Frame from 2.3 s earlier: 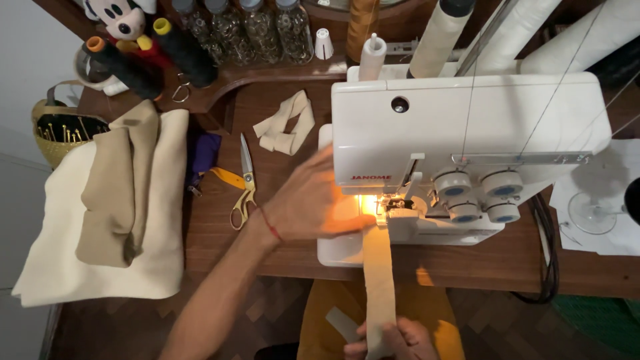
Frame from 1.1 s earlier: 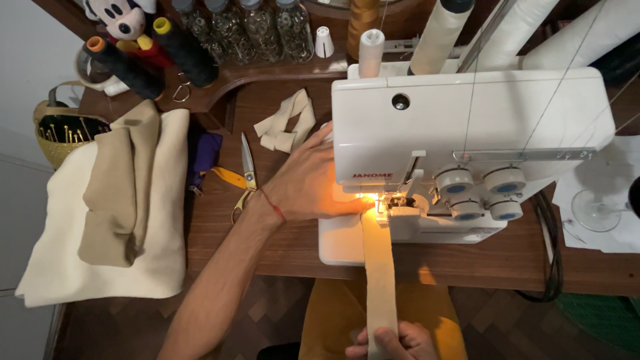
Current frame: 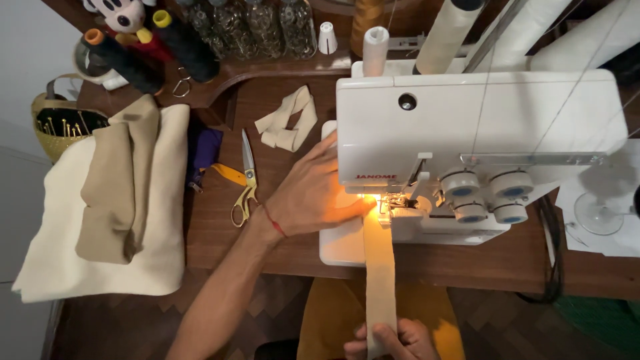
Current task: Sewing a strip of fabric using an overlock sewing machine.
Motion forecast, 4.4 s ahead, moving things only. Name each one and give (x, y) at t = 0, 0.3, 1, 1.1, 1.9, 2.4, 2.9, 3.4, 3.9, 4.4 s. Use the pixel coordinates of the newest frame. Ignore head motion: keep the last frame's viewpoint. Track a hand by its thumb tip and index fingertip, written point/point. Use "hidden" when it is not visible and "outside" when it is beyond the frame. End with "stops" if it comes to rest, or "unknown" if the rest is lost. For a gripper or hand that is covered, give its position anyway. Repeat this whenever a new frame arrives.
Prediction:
long beige fabric strip: (380, 274) (380, 273) (380, 267) (381, 266) (387, 264) (386, 263) (371, 259) stops
left hand: (367, 207)/(382, 179) (375, 231)/(388, 182) (372, 232)/(375, 171) (368, 226)/(362, 176) (369, 213)/(387, 203) (366, 247)/(380, 239) (391, 231)/(360, 213) (382, 204)/(375, 202) (366, 230)/(364, 233) (365, 240)/(361, 239)
right hand: (379, 325)/(364, 329) (378, 324)/(361, 329) (380, 320)/(367, 324) (382, 318)/(368, 322) (385, 324)/(376, 319) (400, 319)/(393, 303) (422, 306)/(442, 275) (416, 301)/(428, 271) (420, 285)/(441, 265) (388, 236)/(379, 220)

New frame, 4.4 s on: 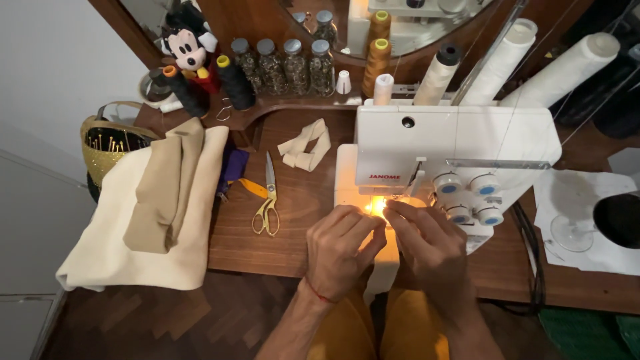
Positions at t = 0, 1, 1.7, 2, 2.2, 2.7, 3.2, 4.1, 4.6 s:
small white thread spool: (383, 90) (383, 90) (385, 64) (382, 59) (357, 33) (253, 144) (266, 146) (379, 89) (383, 95)
left hand: (378, 226)/(376, 223) (354, 217)/(349, 211) (376, 81)/(377, 42) (387, 80)/(390, 53) (379, 46)/(374, 21) (271, 151)/(257, 122) (278, 155)/(281, 132) (379, 110)/(380, 84) (334, 113)/(323, 90)
right hand: (396, 224)/(390, 209) (395, 239)/(390, 232) (383, 231)/(380, 224) (380, 233)/(379, 227) (380, 234)/(379, 228) (377, 241)/(370, 233) (380, 236)/(377, 227) (376, 249)/(378, 246) (379, 274)/(380, 272)

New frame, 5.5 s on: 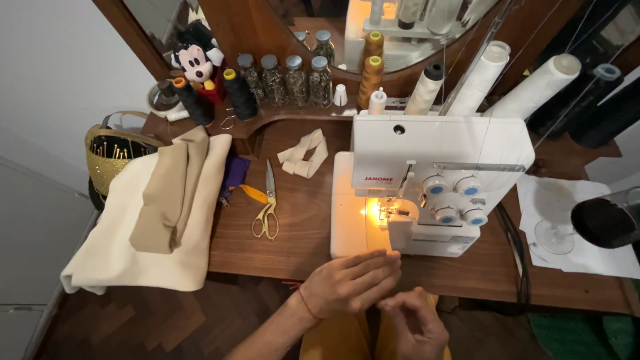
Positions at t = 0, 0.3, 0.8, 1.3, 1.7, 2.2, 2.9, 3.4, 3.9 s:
left hand: (385, 279)/(393, 269) (379, 298)/(393, 285) (384, 304)/(394, 292) (377, 270)/(373, 269) (374, 260)/(378, 260) (337, 128)/(367, 146) (354, 117)/(375, 128) (369, 217)/(379, 208) (376, 230)/(388, 222)
right hand: (386, 304)/(391, 300) (393, 324)/(398, 318) (390, 324)/(391, 320) (408, 270)/(407, 259) (394, 243)/(386, 228) (390, 247)/(389, 239) (385, 244)/(386, 239) (393, 240)/(394, 238) (395, 242)/(396, 238)

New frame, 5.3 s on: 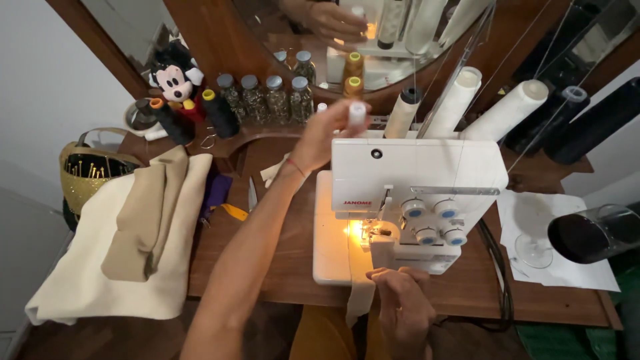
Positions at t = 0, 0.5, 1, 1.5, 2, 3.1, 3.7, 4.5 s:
left hand: (365, 130)/(369, 108) (365, 123)/(363, 96) (342, 83)/(350, 65) (417, 100)/(428, 92) (417, 172)/(424, 162) (357, 284)/(350, 253) (367, 287)/(381, 269) (367, 349)/(365, 339)
right hand: (380, 275)/(378, 276) (377, 271)/(377, 270) (374, 273)/(374, 271) (377, 273)/(378, 270) (373, 278)/(375, 274) (375, 277)/(376, 273) (380, 289)/(381, 286) (384, 343)/(384, 342)

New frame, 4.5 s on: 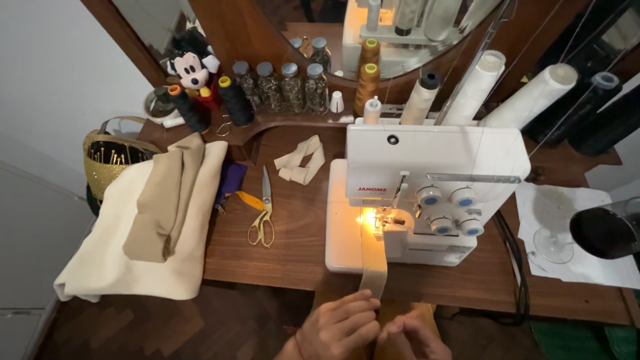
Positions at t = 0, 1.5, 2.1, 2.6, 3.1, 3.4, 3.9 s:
left hand: (375, 332)/(374, 322) outside unknown
right hand: (391, 328)/(391, 327) (376, 288)/(374, 280) (381, 307)/(376, 299) (382, 306)/(380, 300) (380, 316)/(382, 299) (390, 311)/(387, 290) (386, 288)/(393, 281)

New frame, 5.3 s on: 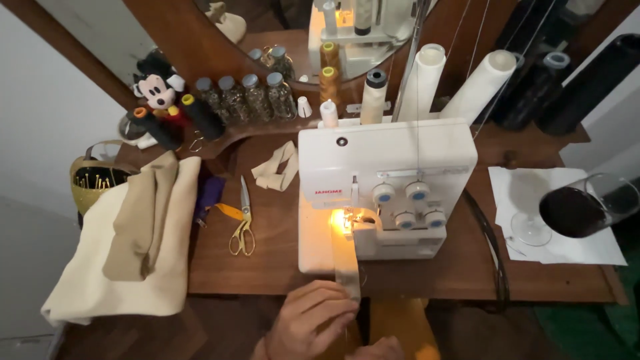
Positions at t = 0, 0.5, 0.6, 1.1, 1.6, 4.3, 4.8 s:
small white thread spool: (329, 114) (329, 114) (329, 114) (329, 114) (329, 114) (329, 114) (308, 75)
left hand: (346, 310)/(346, 302) (331, 323)/(348, 325) (327, 322)/(340, 334) (306, 353)/outside outside (295, 118)/(292, 101) (298, 78)/(299, 52)

